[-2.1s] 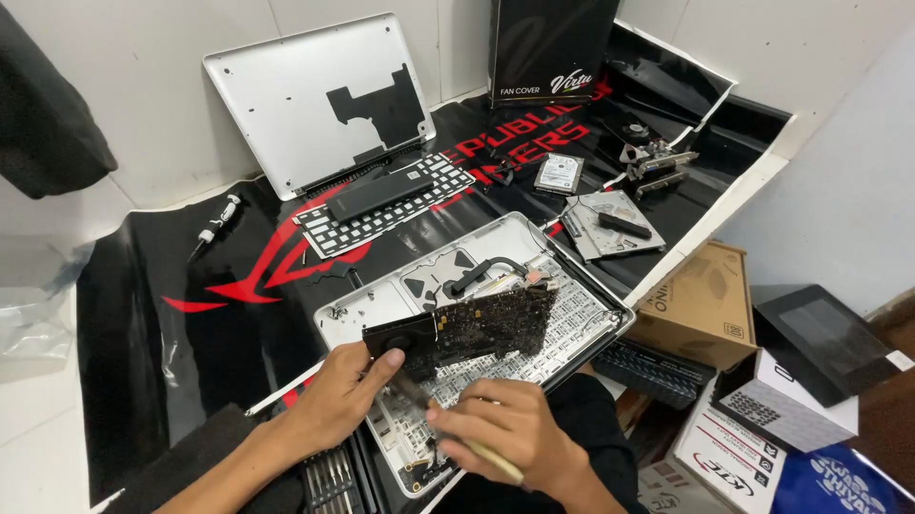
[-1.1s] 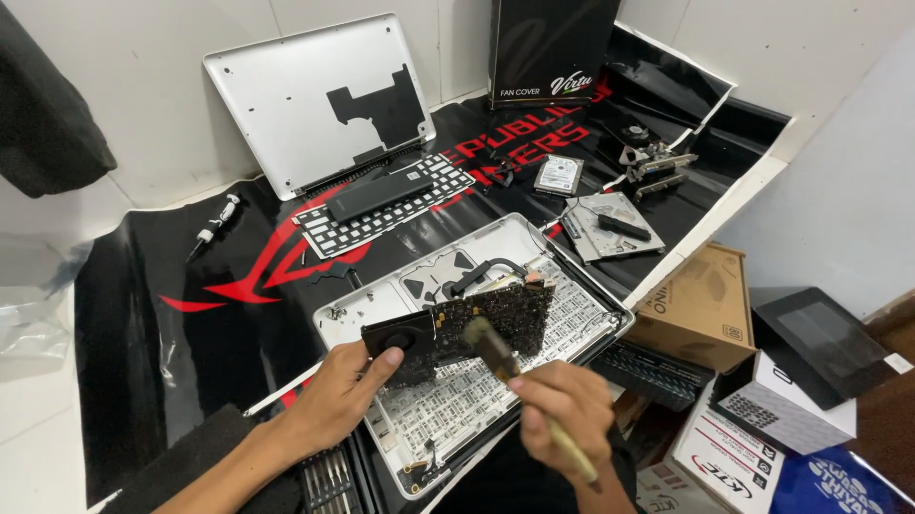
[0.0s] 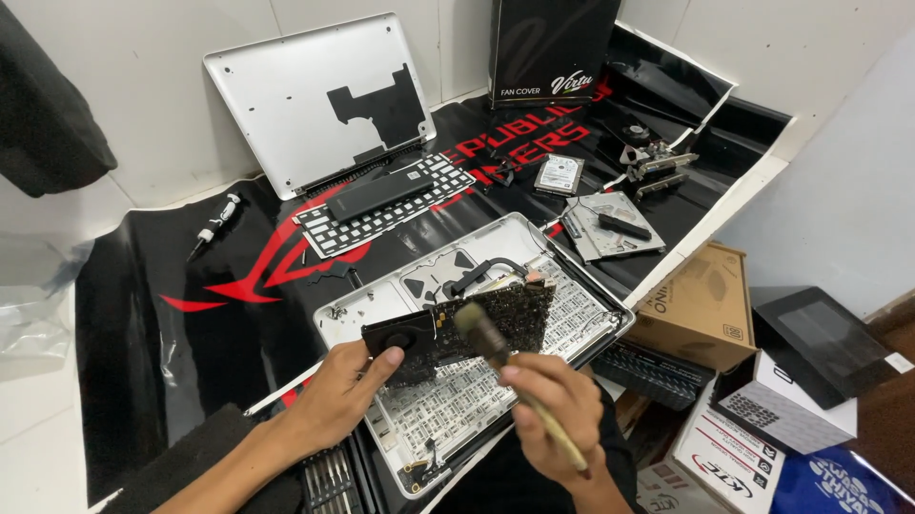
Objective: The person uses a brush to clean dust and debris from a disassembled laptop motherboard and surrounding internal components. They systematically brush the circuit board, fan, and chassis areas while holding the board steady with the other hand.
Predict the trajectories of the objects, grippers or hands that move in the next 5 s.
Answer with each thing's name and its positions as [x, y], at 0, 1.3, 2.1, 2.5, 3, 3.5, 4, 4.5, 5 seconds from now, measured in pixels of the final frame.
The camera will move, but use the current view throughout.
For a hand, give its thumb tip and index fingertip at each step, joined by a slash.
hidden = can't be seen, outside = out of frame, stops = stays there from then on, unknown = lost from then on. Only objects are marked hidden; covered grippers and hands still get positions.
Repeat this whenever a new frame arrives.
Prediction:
wooden-handled paintbrush: [519, 383] [610, 376] [463, 434] [453, 452] [453, 431] [479, 428] [481, 414] [594, 388] [522, 418]
left hand: [397, 350]/[364, 379] [395, 350]/[354, 379] [398, 352]/[350, 378] [397, 352]/[348, 377] [398, 352]/[352, 380] [398, 353]/[350, 377] stops
right hand: [522, 408]/[508, 376] [607, 361]/[583, 366] [444, 443]/[436, 425] [445, 461]/[423, 448] [439, 439]/[431, 430] [463, 430]/[456, 429] [464, 415]/[460, 411] [577, 373]/[567, 372] [502, 420]/[496, 413]

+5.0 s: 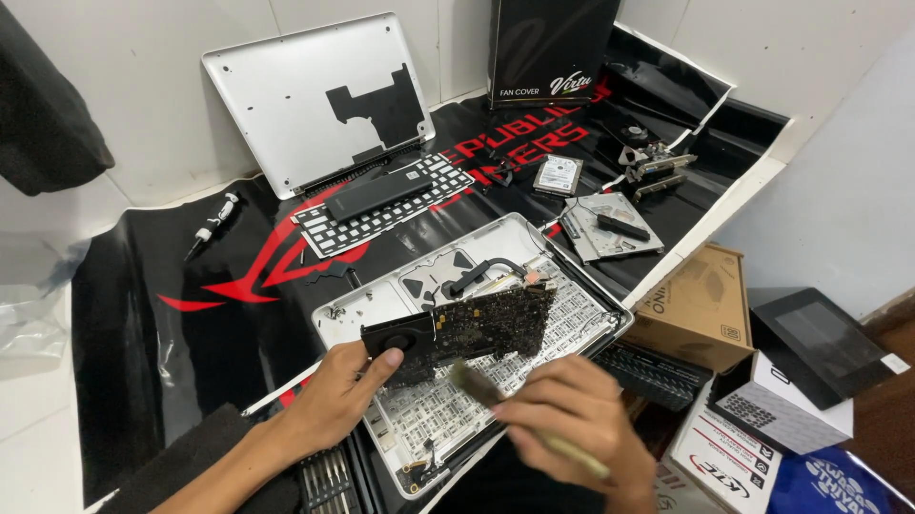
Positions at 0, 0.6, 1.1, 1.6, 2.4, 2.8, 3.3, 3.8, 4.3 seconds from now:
wooden-handled paintbrush: [523, 420] [481, 419] [596, 389] [575, 392] [601, 390] [606, 386] [566, 407] [608, 368] [492, 429]
right hand: [502, 422]/[496, 416] [459, 418]/[458, 415] [576, 372]/[568, 374] [555, 381]/[546, 382] [585, 370]/[579, 379] [589, 366]/[583, 365] [547, 385]/[544, 396] [591, 365]/[593, 350] [472, 416]/[472, 421]

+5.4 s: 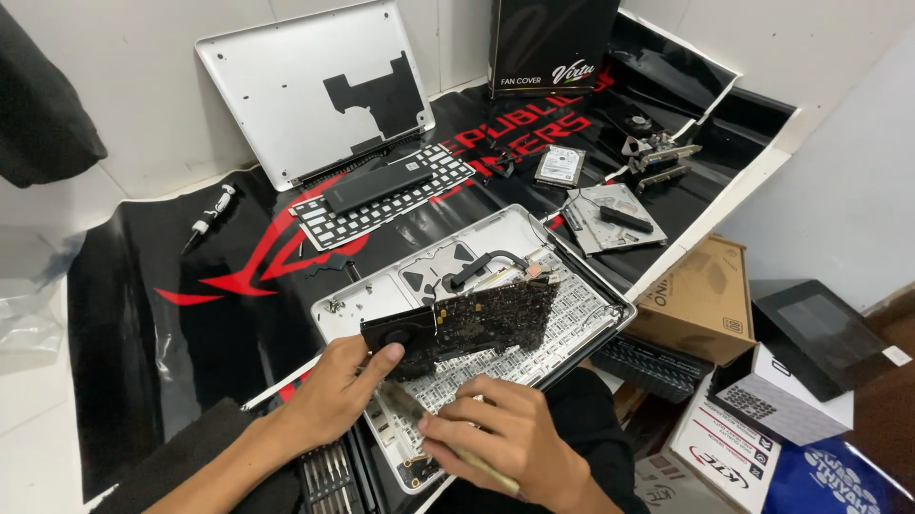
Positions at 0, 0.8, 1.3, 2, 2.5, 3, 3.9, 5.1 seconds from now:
wooden-handled paintbrush: [448, 438] [505, 393] [581, 374] [642, 359] [629, 366] [567, 381] [613, 368] [600, 362]
right hand: [416, 438]/[424, 427] [481, 407]/[494, 387] [561, 373]/[580, 365] [639, 359]/[648, 344] [631, 346]/[622, 353] [554, 371]/[546, 366] [597, 353]/[596, 351] [598, 349]/[594, 348]

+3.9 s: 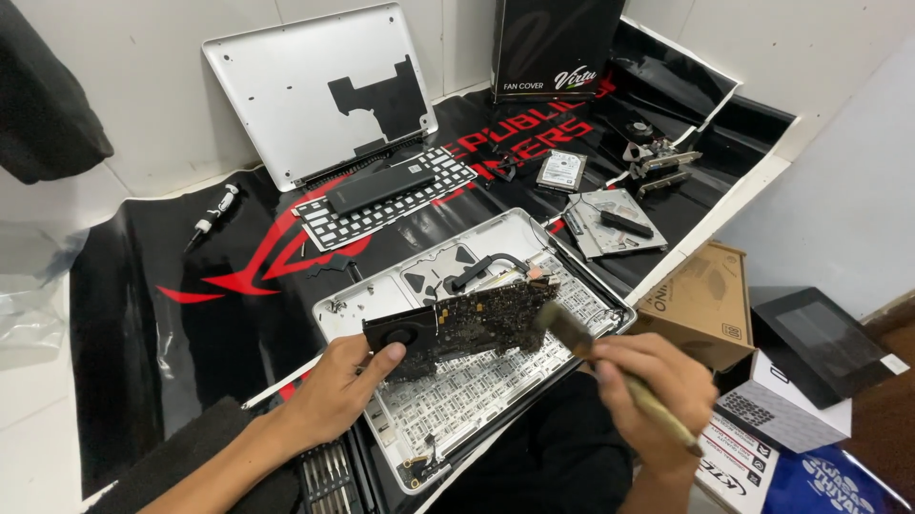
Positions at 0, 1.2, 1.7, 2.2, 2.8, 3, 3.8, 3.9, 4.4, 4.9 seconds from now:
wooden-handled paintbrush: [615, 374] [602, 368] [555, 393] [609, 380] [592, 361] [621, 360] [604, 382] [598, 381] [571, 390] [567, 390]
right hand: [599, 359]/[598, 357] [600, 354]/[596, 354] [533, 392]/[539, 386] [601, 378]/[608, 368] [576, 389]/[583, 348] [617, 362]/[609, 340] [588, 363]/[581, 373] [588, 360]/[580, 371] [549, 385]/[550, 378] [543, 390]/[545, 384]

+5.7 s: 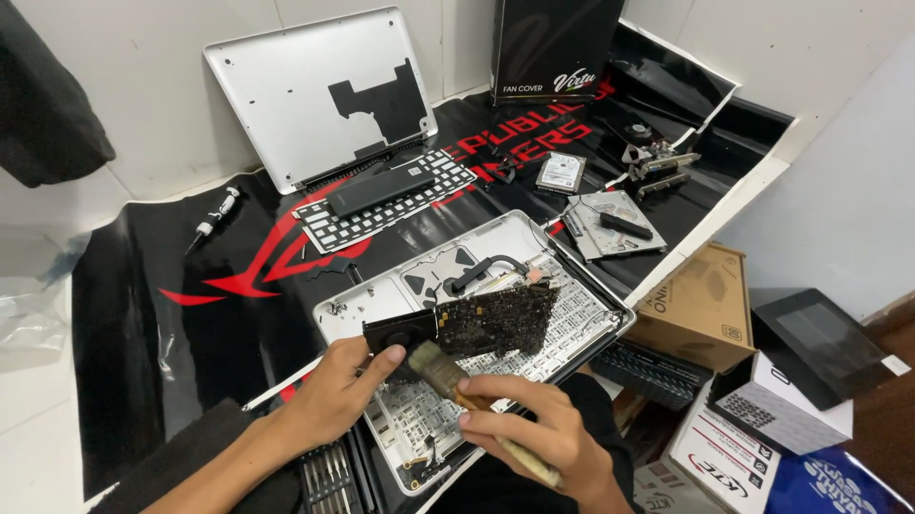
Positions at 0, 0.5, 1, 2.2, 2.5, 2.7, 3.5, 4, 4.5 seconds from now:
black laptop motherboard with fan: [462, 326] [462, 325] [461, 323] [462, 326] [463, 326] [463, 325] [460, 312] [466, 359] [474, 333]
wooden-handled paintbrush: [482, 413] [459, 435] [471, 422] [533, 385] [549, 385] [591, 369] [658, 364] [607, 373] [611, 365]
left hand: [397, 350]/[350, 373] [397, 350]/[350, 371] [397, 348]/[348, 372] [397, 348]/[349, 369] [398, 349]/[349, 372] [398, 349]/[347, 370] [351, 351]/[410, 318] [401, 365]/[431, 362] [403, 363]/[385, 269]
right hand: [467, 433]/[462, 418] [435, 443]/[437, 429] [457, 448]/[446, 426] [517, 386]/[515, 374] [535, 380]/[533, 369] [578, 361]/[578, 353] [652, 339]/[622, 347] [582, 348]/[552, 330] [579, 336]/[567, 298]

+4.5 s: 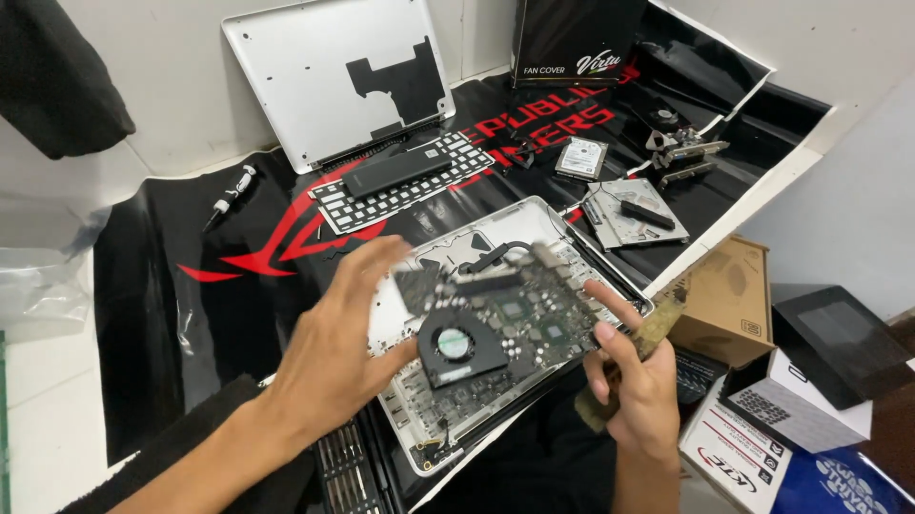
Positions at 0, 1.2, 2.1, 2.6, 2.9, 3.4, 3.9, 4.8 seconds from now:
black laptop motherboard with fan: [493, 317] [461, 310] [454, 316] [451, 319] [465, 315] [467, 313] [469, 318] [479, 329]
wooden-handled paintbrush: [632, 354] [522, 286] [472, 291] [478, 299] [529, 267] [556, 266] [553, 266] [548, 268]
left hand: [421, 344]/[406, 249] [423, 322]/[378, 271] [427, 323]/[392, 275] [428, 322]/[398, 274] [426, 323]/[386, 275] [427, 322]/[386, 274] [440, 323]/[401, 268] [490, 421]/[490, 333]
right hand: [600, 323]/[588, 285] [504, 283]/[485, 277] [439, 294]/[431, 282] [442, 305]/[427, 290] [500, 266]/[495, 278] [529, 261]/[518, 266] [525, 264]/[515, 259] [509, 280]/[511, 264]

